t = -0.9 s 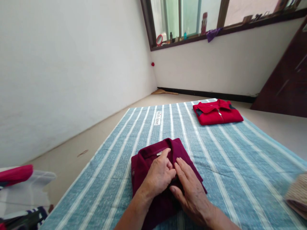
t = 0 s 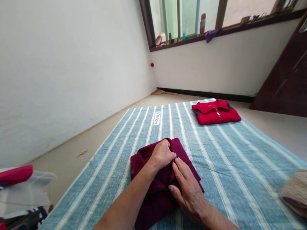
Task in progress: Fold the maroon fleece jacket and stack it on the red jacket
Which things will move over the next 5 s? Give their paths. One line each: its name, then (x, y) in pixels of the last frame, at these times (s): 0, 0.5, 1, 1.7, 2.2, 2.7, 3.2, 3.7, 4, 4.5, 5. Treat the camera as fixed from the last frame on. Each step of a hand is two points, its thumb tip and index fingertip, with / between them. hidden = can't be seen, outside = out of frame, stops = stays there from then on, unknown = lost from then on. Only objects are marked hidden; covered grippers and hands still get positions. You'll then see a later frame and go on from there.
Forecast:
maroon fleece jacket: (165, 180) (165, 180) (165, 181) (163, 180) (163, 181) (161, 182) (160, 185) (162, 180) (164, 179) (164, 178) (165, 169)
left hand: (173, 156)/(172, 149) (174, 155)/(172, 148) (165, 158)/(166, 152) (156, 181)/(150, 164) (157, 182)/(151, 164) (149, 185)/(140, 169) (145, 183)/(140, 168) (134, 183)/(131, 179) (135, 181)/(133, 177) (138, 178)/(141, 172) (139, 163)/(139, 155)
right hand: (172, 187)/(172, 165) (175, 188)/(172, 171) (175, 189)/(173, 170) (173, 197)/(173, 172) (173, 197)/(173, 173) (172, 197)/(173, 173) (172, 196)/(173, 173) (187, 159)/(186, 153) (180, 151)/(185, 150) (177, 151)/(178, 156) (181, 144)/(180, 146)

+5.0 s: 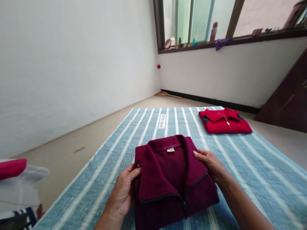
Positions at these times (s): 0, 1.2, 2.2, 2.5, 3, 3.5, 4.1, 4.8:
maroon fleece jacket: (174, 180) (175, 158) stops
left hand: (145, 170)/(145, 160) (160, 142)/(160, 140) stops
right hand: (192, 153)/(190, 154) (194, 143)/(194, 150) (194, 144)/(192, 147) stops

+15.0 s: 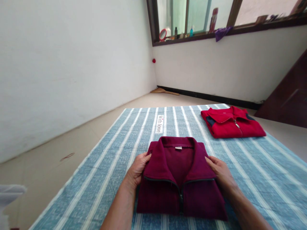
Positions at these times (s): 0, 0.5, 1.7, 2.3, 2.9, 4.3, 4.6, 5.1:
maroon fleece jacket: (179, 175) (179, 175) (178, 175) (175, 171) (176, 164) (231, 114) (235, 113) (227, 114)
left hand: (158, 155)/(159, 151) (158, 155)/(159, 151) (156, 154)/(159, 151) (156, 154)/(157, 149) (157, 153)/(156, 144) (214, 104)/(212, 106) (215, 105)/(212, 109) (214, 116)/(212, 117)
right hand: (201, 157)/(199, 158) (201, 157)/(199, 158) (201, 156)/(198, 158) (200, 159)/(196, 158) (204, 158)/(198, 151) (249, 103)/(248, 107) (255, 93)/(253, 96) (221, 107)/(224, 110)

